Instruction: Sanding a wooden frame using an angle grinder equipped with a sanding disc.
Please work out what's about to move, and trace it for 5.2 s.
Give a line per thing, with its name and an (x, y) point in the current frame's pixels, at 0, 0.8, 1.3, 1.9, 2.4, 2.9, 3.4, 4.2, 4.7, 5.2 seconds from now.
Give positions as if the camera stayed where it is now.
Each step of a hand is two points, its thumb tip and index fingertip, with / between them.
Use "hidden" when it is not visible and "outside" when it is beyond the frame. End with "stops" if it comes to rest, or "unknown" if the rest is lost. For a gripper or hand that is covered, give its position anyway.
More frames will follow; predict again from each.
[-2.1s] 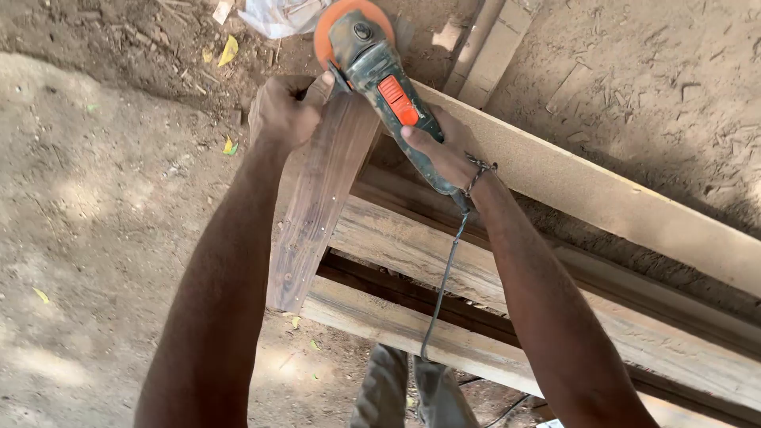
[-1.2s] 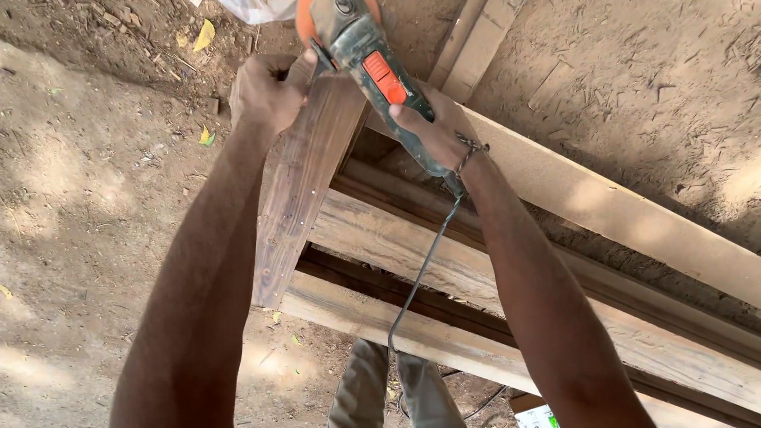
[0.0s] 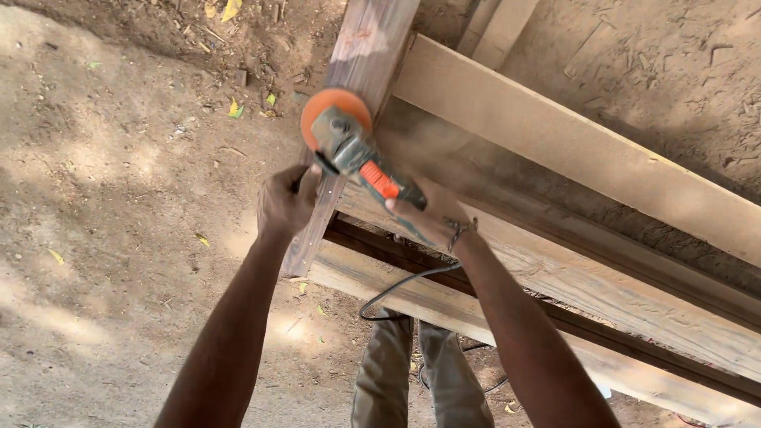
angle grinder with orange sanding disc: (363, 164) (383, 113) (341, 167) (314, 202) (291, 224) (320, 144) (304, 216) (304, 131) (281, 226) (339, 133)
left hand: (317, 167)/(315, 184) (325, 110)/(309, 137) (292, 166)/(291, 175) (271, 205)/(269, 216) (245, 230)/(249, 246) (269, 142)/(265, 160) (260, 220)/(258, 230) (244, 129)/(247, 148) (237, 234)/(242, 244) (276, 120)/(268, 148)
right hand: (386, 207)/(403, 178) (406, 156)/(405, 156) (360, 210)/(373, 198) (333, 240)/(346, 222) (310, 263)/(330, 244) (340, 189)/(359, 170) (323, 256)/(337, 234) (320, 174)/(334, 172) (303, 260)/(324, 245) (350, 174)/(360, 168)

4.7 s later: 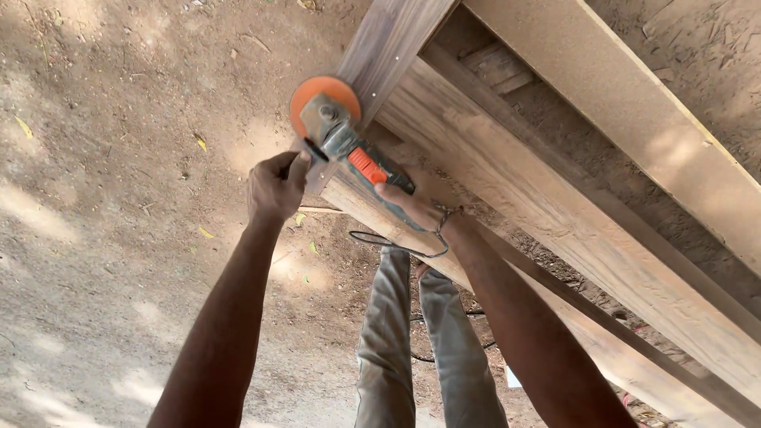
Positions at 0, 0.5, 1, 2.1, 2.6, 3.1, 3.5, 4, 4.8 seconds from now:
angle grinder with orange sanding disc: (351, 151) (439, 45) (383, 118) (316, 158) (318, 143) (314, 186) (356, 212) (379, 231) (411, 219)
left hand: (305, 153)/(306, 167) (366, 22)/(349, 57) (332, 109)/(325, 134) (269, 168)/(272, 181) (266, 147)/(268, 159) (267, 191)/(268, 199) (312, 223)/(312, 222) (329, 236)/(331, 238) (369, 224)/(365, 231)
right hand: (376, 189)/(388, 180) (455, 91)/(450, 92) (407, 163)/(407, 149) (340, 199)/(357, 184) (347, 187)/(355, 171) (337, 228)/(349, 210) (383, 252)/(395, 231) (407, 267)/(413, 249) (432, 260)/(439, 238)

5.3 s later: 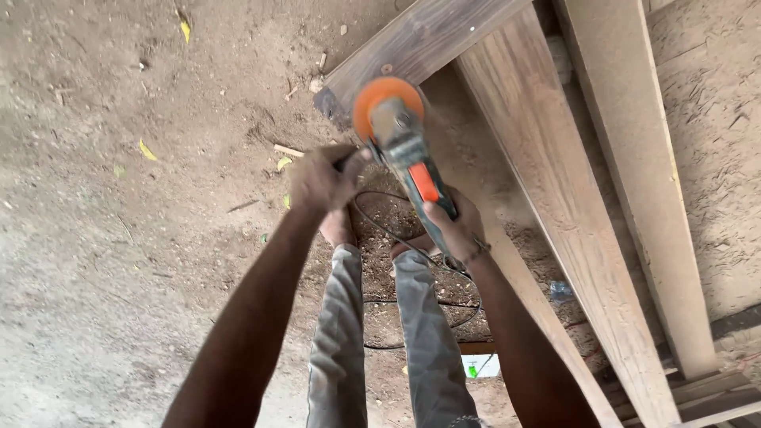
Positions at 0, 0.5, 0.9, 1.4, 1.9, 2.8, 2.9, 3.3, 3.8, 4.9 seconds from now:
angle grinder with orange sanding disc: (410, 160) (405, 113) (392, 159) (411, 173) (426, 150) (443, 193) (438, 170) (471, 208) (494, 246) (452, 213)
left hand: (371, 157)/(365, 155) (359, 97)/(348, 112) (347, 150)/(342, 153) (369, 159)/(361, 169) (386, 143)/(375, 153) (395, 187)/(397, 178) (399, 163)/(389, 163) (432, 195)/(419, 199) (465, 236)/(451, 238) (418, 204)/(405, 207)
right hand: (426, 206)/(434, 186) (422, 160)/(429, 136) (408, 198)/(416, 179) (426, 218)/(433, 199) (440, 194)/(445, 180) (454, 238)/(462, 214) (451, 217)/(458, 194) (481, 251)/(480, 235) (498, 285)/(495, 269) (459, 255)/(458, 239)

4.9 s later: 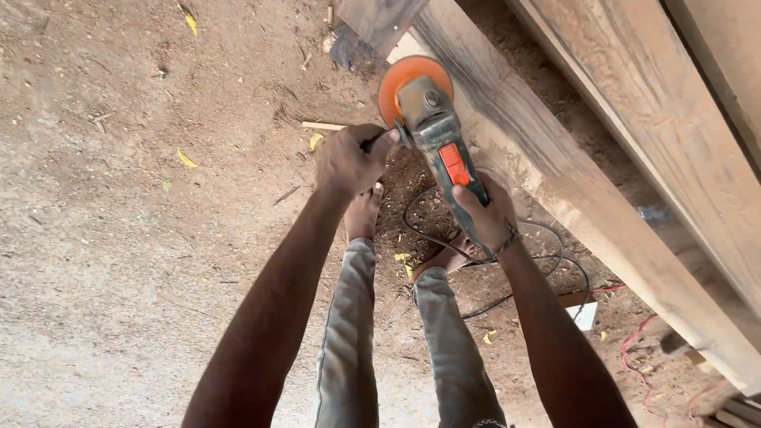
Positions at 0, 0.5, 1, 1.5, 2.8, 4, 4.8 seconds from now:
angle grinder with orange sanding disc: (442, 143) (479, 191) (509, 250) (416, 152) (550, 282) (417, 151) (492, 193)
left hand: (398, 132)/(389, 142) (442, 178)/(433, 181) (488, 236)/(472, 239) (372, 143)/(362, 143) (530, 265)/(517, 265) (372, 140)/(366, 140) (457, 177)/(439, 194)
right hand: (456, 190)/(458, 176) (486, 233)/(485, 219) (509, 289)/(502, 283) (429, 203)/(440, 187) (553, 323)/(546, 303) (439, 202)/(440, 181) (506, 240)/(507, 220)

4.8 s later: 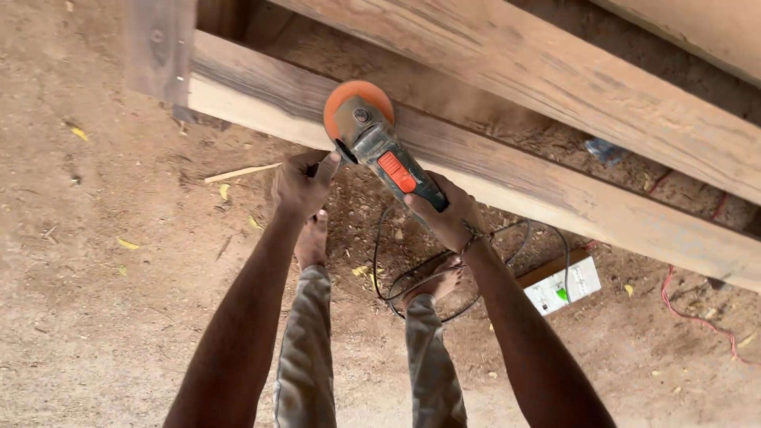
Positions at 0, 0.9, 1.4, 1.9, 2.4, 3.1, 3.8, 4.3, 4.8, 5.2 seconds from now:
angle grinder with orange sanding disc: (383, 155) (489, 185) (553, 199) (610, 229) (402, 182) (438, 197) (545, 212) (594, 240) (535, 225) (493, 188)
left hand: (337, 152)/(333, 173) (448, 178)/(442, 187) (520, 189)/(505, 198) (596, 208)/(575, 212) (361, 181)/(353, 180) (394, 198)/(393, 202) (514, 202)/(498, 213) (573, 227)/(558, 232) (516, 215)/(497, 226) (456, 185)/(437, 202)
right hand: (405, 199)/(420, 175) (514, 231)/(511, 208) (565, 243)/(565, 225) (606, 270)/(596, 262) (428, 225)/(433, 196) (462, 242)/(475, 211) (560, 255)/(564, 236) (600, 280)/(598, 263) (534, 269)/(537, 256) (520, 235)/(521, 222)

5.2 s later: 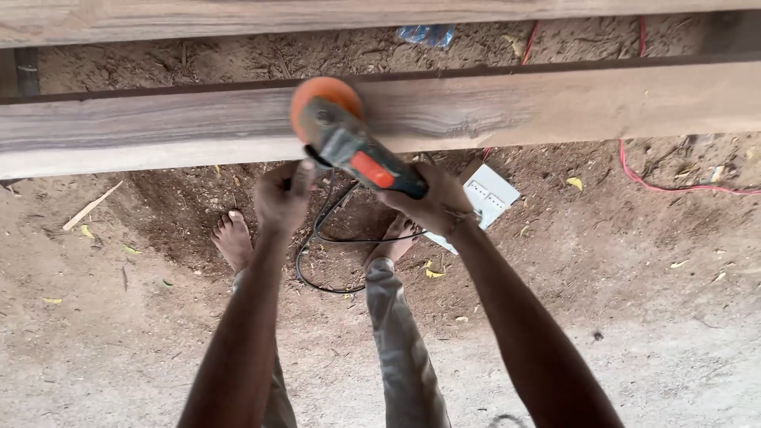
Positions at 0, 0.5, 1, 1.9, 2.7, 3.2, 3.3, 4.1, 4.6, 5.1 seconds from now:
angle grinder with orange sanding disc: (352, 152) (500, 146) (491, 161) (517, 145) (666, 134) (727, 137) (745, 133) (677, 104) (665, 94) (669, 99)
left hand: (307, 162)/(309, 184) (458, 144)/(449, 160) (456, 159)/(444, 176) (471, 150)/(458, 175) (623, 130)/(600, 146) (687, 126)/(657, 140) (709, 120)/(678, 135) (687, 68)/(644, 69) (686, 44)/(651, 37) (693, 55)/(651, 42)
right hand: (381, 199)/(403, 181) (515, 193)/(528, 184) (500, 206)/(503, 197) (546, 193)/(553, 169) (679, 184)/(679, 166) (732, 187)/(728, 171) (742, 183)/(738, 168) (659, 155)/(639, 151) (659, 138)/(617, 136) (657, 146)/(619, 144)

